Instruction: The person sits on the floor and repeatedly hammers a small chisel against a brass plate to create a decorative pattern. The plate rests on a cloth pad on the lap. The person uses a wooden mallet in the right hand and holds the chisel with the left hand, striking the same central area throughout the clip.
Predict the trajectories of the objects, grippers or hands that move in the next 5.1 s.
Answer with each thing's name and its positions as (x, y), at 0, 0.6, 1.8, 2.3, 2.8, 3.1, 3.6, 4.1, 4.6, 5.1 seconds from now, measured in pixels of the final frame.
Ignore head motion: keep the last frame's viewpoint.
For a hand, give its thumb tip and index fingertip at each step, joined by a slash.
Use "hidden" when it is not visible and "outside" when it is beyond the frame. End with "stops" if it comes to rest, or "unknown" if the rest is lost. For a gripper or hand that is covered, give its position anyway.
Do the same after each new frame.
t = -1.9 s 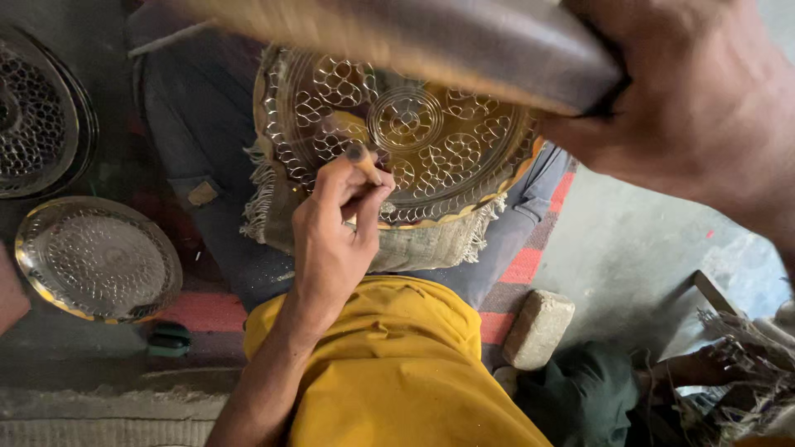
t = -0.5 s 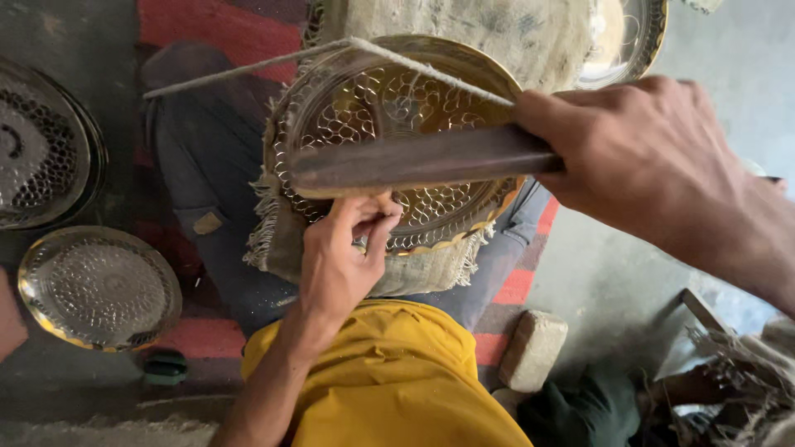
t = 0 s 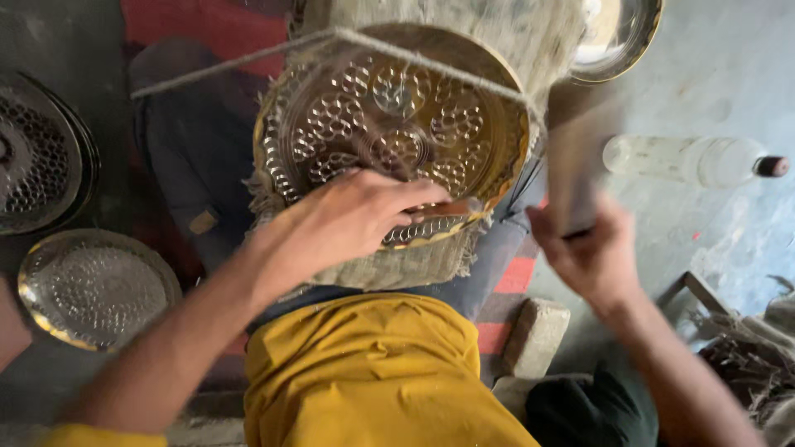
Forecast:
dark wooden mallet stick: (578, 159) (539, 227) (542, 93) (365, 137) (332, 129) (306, 130) (439, 161) (566, 234) (601, 149) (404, 158)
small wooden-handled chisel: (447, 209) (468, 225) (343, 182) (333, 190) (315, 200) (332, 196) (398, 192) (437, 228) (362, 177) (366, 198)
left hand: (406, 214)/(445, 192) (409, 197)/(466, 206) (352, 207)/(343, 168) (350, 210)/(329, 180) (354, 209)/(320, 194) (357, 203)/(338, 190) (385, 208)/(402, 171) (373, 210)/(436, 211) (369, 204)/(359, 168) (371, 210)/(366, 179)
right hand: (533, 217)/(559, 206) (500, 250)/(516, 259) (515, 174)/(536, 149) (497, 131)/(490, 97) (471, 125)/(440, 73) (473, 125)/(453, 93) (522, 187)/(541, 161) (491, 257)/(507, 263) (528, 214)/(523, 210) (501, 160)/(506, 116)

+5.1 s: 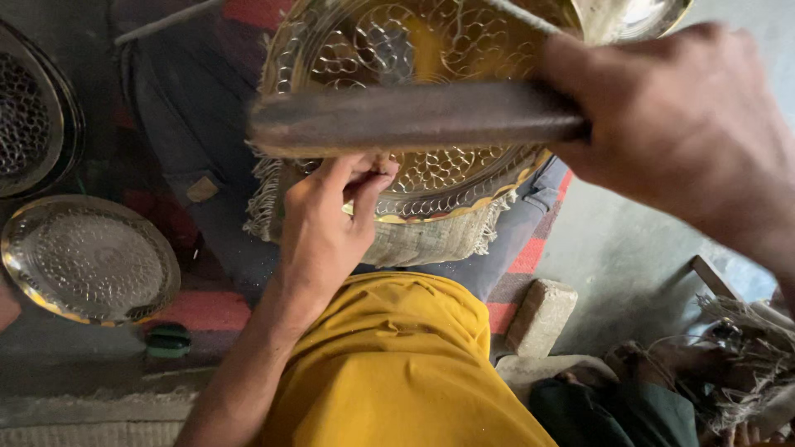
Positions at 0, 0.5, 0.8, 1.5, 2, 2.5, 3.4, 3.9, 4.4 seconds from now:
dark wooden mallet stick: (429, 118) (392, 80) (484, 36) (519, 80) (514, 185) (571, 273) (583, 284) (501, 228) (655, 130)
small wooden-handled chisel: (383, 164) (365, 156) (358, 155) (431, 156) (463, 198) (472, 215) (463, 231) (453, 223) hidden
left hand: (387, 178)/(384, 142) (387, 178)/(363, 141) (388, 178)/(355, 138) (406, 185)/(419, 145) (398, 183)/(466, 179) (400, 198)/(477, 199) (414, 192)/(452, 214) (431, 178)/(478, 199) unknown
right hand: (540, 122)/(552, 69) (554, 111)/(545, 65) (530, 97)/(509, 5) (560, 148)/(601, 110) (517, 229)/(547, 236) (488, 262)/(493, 274) (472, 247)/(482, 266) (474, 249)/(493, 242) (531, 163)/(558, 163)

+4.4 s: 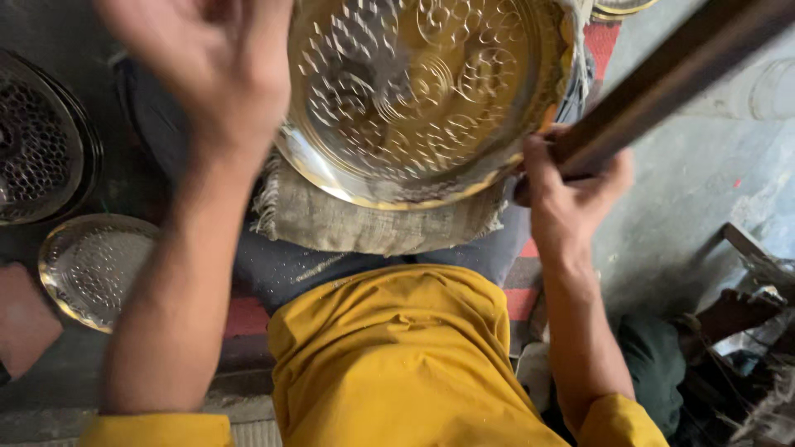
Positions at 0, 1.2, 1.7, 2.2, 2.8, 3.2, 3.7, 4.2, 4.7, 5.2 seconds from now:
dark wooden mallet stick: (658, 89) (553, 62) (574, 165) (638, 257) (627, 258) (633, 215) (686, 82) (488, 98) (661, 162) (633, 196)
small wooden-handled chisel: hidden (446, 135) (491, 172) (501, 189) (494, 212) (495, 189) (433, 128) (438, 138) (494, 172) (503, 193)
right hand: (533, 138)/(560, 135) (589, 108)/(637, 86) (556, 201)/(579, 206) (518, 236)/(531, 245) (510, 231)/(524, 232) (521, 239)/(534, 247) (613, 154)/(620, 135) (592, 121)/(637, 100) (552, 202)/(571, 206) (522, 231)/(525, 240)

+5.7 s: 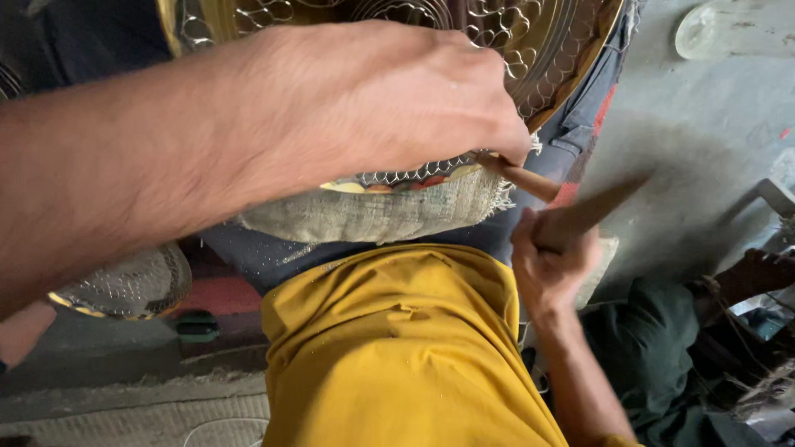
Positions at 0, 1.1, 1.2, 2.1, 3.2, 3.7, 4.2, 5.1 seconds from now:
dark wooden mallet stick: (594, 209) (574, 46) (571, 25) (709, 183) (608, 117) outside outside outside
small wooden-handled chisel: (522, 178) (420, 67) (417, 87) (528, 150) (524, 126) (478, 69) (426, 48) (515, 82)
left hand: (452, 115)/(494, 128) (428, 106)/(413, 64) (433, 109)/(426, 69) (430, 113)/(521, 116) (426, 95)/(514, 94) (440, 106)/(460, 57) (426, 91)/(418, 37) (444, 92)/(509, 52)
right hand: (538, 208)/(558, 211) (666, 55)/(706, 54) (665, 50)/(703, 49) (563, 191)/(576, 193) (591, 172)/(615, 183) (662, 73)/(709, 54) (619, 114)/(641, 85) (639, 114)/(665, 112)

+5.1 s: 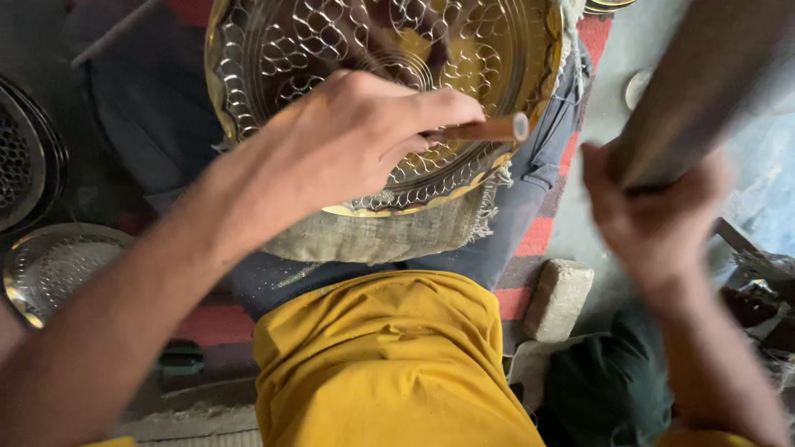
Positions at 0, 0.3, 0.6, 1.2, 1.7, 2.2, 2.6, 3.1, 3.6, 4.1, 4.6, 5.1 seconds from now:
dark wooden mallet stick: (696, 87) (653, 132) (674, 242) (713, 93) (453, 59) (566, 29) (546, 11) (502, 64) (646, 83) (691, 170) (464, 66) (426, 33)
small wooden-handled chisel: (482, 129) (500, 160) (499, 182) (475, 120) (408, 117) (353, 109) (345, 116) (451, 112) (495, 154) (495, 155) (396, 119) (350, 111)
left hand: (425, 136)/(476, 107) (416, 130)/(496, 133) (435, 140)/(489, 156) (417, 127)/(464, 104) (402, 140)/(397, 96) (384, 130)/(351, 102) (385, 129)/(350, 114) (418, 132)/(442, 93) (411, 116)/(492, 119) (403, 113)/(479, 124) (401, 135)/(404, 92) (372, 132)/(351, 106)
right hand: (588, 157)/(608, 156) (531, 206)/(546, 209) (533, 218)/(547, 229) (604, 143)/(638, 140) (592, 85)/(612, 36) (595, 86)/(609, 21) (638, 9)/(595, 9) (593, 96)/(622, 90) (536, 180)/(564, 169) (551, 185)/(571, 195) (601, 91)/(655, 64) (584, 59)/(595, 7)

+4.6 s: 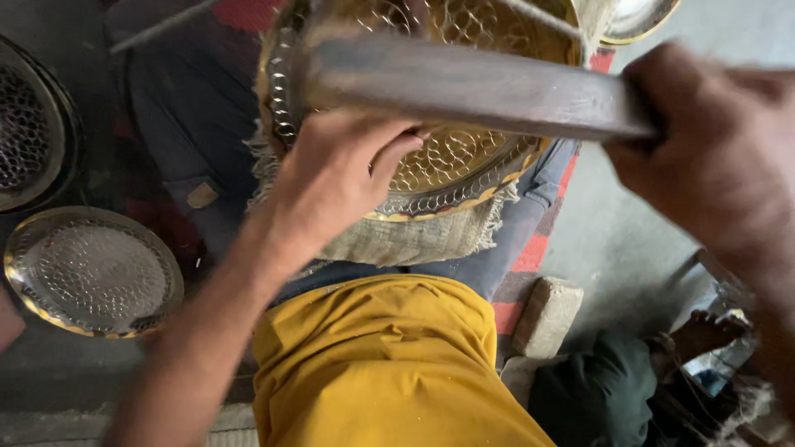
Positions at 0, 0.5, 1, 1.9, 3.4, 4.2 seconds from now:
dark wooden mallet stick: (484, 87) (456, 55) (373, 32) (456, 30) (561, 109) (395, 77)
small wooden-handled chisel: (422, 129) (381, 118) (362, 127) (405, 109) (478, 143) (357, 133)
left hand: (424, 144)/(433, 105) (398, 139)/(384, 114) (394, 136)/(364, 119) (414, 139)/(408, 108) (413, 119)/(472, 114) (384, 144)/(354, 123)
right hand: (608, 119)/(657, 99) (596, 89)/(609, 46) (581, 67)/(592, 5) (603, 67)/(616, 46) (584, 169)/(616, 173) (545, 71)/(548, 27)

